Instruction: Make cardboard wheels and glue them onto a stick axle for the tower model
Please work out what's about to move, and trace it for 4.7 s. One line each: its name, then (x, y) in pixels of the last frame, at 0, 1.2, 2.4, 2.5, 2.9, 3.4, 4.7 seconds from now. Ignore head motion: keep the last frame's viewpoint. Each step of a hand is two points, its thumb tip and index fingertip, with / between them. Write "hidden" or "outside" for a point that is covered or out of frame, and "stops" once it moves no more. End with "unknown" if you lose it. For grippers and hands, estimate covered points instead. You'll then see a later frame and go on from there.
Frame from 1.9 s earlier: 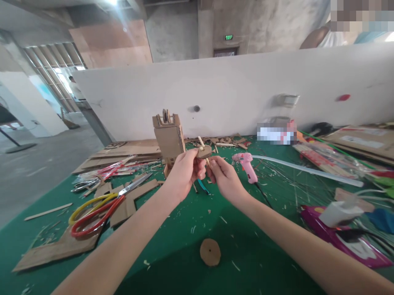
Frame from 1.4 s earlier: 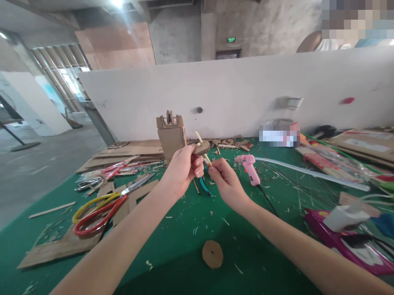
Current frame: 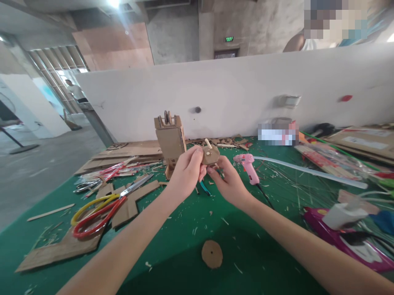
cardboard wheel on a wooden stick axle: (211, 156) (225, 147) (190, 172) stops
pink hot glue gun: (247, 163) (247, 163) (233, 174) (234, 175) (230, 180) stops
left hand: (202, 149)/(201, 164) (213, 167)/(218, 161) (174, 177)/(175, 175) (173, 177)/(175, 176) (176, 179)/(177, 177) stops
right hand: (210, 167)/(208, 165) (211, 161)/(212, 162) (229, 181)/(229, 184) (226, 184)/(227, 189) (221, 189)/(228, 196) stops

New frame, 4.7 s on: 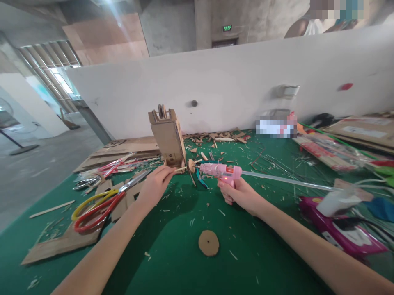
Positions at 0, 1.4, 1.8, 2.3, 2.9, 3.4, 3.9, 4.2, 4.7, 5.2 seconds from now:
cardboard wheel on a wooden stick axle: (189, 166) (188, 168) (189, 169) (189, 170) (188, 167) (181, 161) (182, 159) (182, 160) (181, 158) (180, 157)
pink hot glue gun: (226, 173) (225, 173) (225, 173) (226, 173) (230, 171) (239, 157) stops
left hand: (174, 174)/(177, 172) (173, 174)/(175, 173) (174, 174)/(175, 174) (174, 175)/(175, 174) (172, 173)/(173, 174) (165, 170)/(165, 172) (165, 169)/(166, 169) (167, 171)/(168, 170) (165, 170)/(167, 170) (165, 169)/(165, 169)
right hand: (217, 181)/(223, 189) (216, 182)/(222, 187) (216, 182)/(221, 187) (215, 182)/(223, 188) (222, 177)/(222, 183) (230, 164)/(234, 167) (240, 161)/(242, 161) (237, 164)/(244, 163) (210, 178)/(217, 167) (203, 181)/(212, 164)

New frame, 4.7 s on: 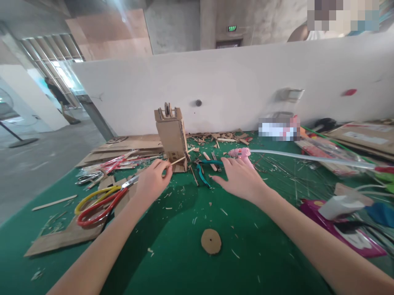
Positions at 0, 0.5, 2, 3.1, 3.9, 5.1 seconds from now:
cardboard wheel on a wooden stick axle: (185, 157) (184, 156) (184, 155) (185, 157) (186, 157) (194, 160)
left hand: (170, 168)/(171, 168) (169, 167)/(169, 167) (169, 167)/(170, 167) (171, 169)/(172, 171) (172, 169)/(173, 171) (177, 172)/(180, 171)
right hand: (214, 177)/(221, 167) (206, 180)/(215, 164) (198, 173)/(206, 165) (197, 158)/(207, 155) (212, 196)/(209, 192) (215, 216)/(203, 204)

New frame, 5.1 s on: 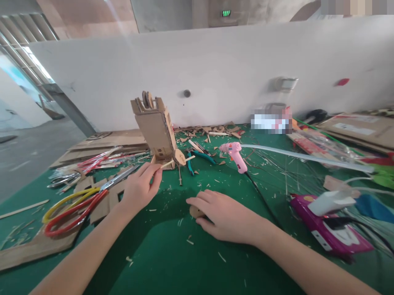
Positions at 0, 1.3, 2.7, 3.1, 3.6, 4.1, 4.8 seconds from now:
cardboard wheel on a wooden stick axle: (179, 158) (174, 161) (192, 171) (195, 178) (196, 177) (136, 144) (176, 153)
left hand: (159, 172)/(162, 171) (159, 171)/(160, 172) (172, 181)/(174, 178) (174, 186)/(178, 182) (177, 186)/(180, 184) (141, 153)/(141, 154) (164, 169)/(163, 175)
right hand: (200, 218)/(188, 206) (222, 202)/(217, 217) (205, 180)/(206, 160) (203, 184)/(201, 165) (202, 184)/(202, 168) (213, 177)/(223, 190) (185, 154)/(187, 139)

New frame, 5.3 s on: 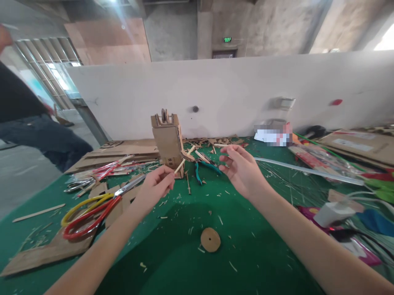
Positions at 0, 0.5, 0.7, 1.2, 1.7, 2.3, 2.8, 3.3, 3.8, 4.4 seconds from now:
cardboard wheel on a wooden stick axle: (184, 161) (159, 161) (158, 159) (167, 165) (180, 166) (182, 167) (182, 171) (182, 171) (182, 171) (184, 160)
left hand: (176, 174)/(174, 180) (163, 164)/(163, 166) (164, 163)/(163, 165) (175, 171)/(173, 172) (186, 183)/(183, 189) (162, 165)/(163, 165) (164, 166)/(165, 170) (173, 174)/(167, 156) (174, 172)/(166, 157) (167, 175)/(166, 169)
right hand: (227, 147)/(229, 152) (233, 181)/(215, 176) (228, 178)/(217, 170) (199, 198)/(194, 184) (207, 183)/(204, 186) (212, 179)/(209, 182) (212, 179)/(209, 182) (209, 180)/(205, 184) (212, 178)/(208, 181) (210, 178)/(207, 179)

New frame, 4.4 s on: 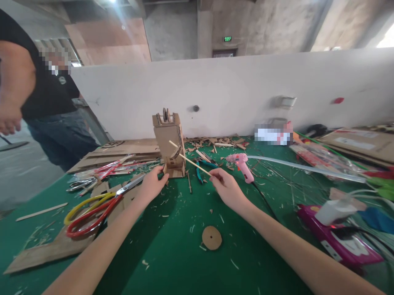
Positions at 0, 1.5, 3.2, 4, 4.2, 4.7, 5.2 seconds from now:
cardboard wheel on a wooden stick axle: (186, 159) (141, 180) (126, 180) (124, 175) (124, 177) (127, 180) (136, 188)
cardboard tower model: (169, 143) (181, 147) (181, 147) (181, 147) (181, 147) (181, 147) (187, 146)
short thin rod: (189, 183) (200, 183) hidden (209, 185) (209, 185) hidden hidden
left hand: (168, 174)/(167, 168) (178, 184)/(184, 182) (157, 177)/(161, 179) (158, 175)/(162, 176) (159, 175)/(161, 178) (162, 177)/(163, 181) (171, 181)/(174, 182)
right hand: (211, 176)/(208, 177) (201, 189)/(199, 182) (225, 174)/(219, 176) (219, 176)/(218, 177) (214, 187)/(206, 183) (207, 191)/(205, 186) (189, 179)/(185, 176)

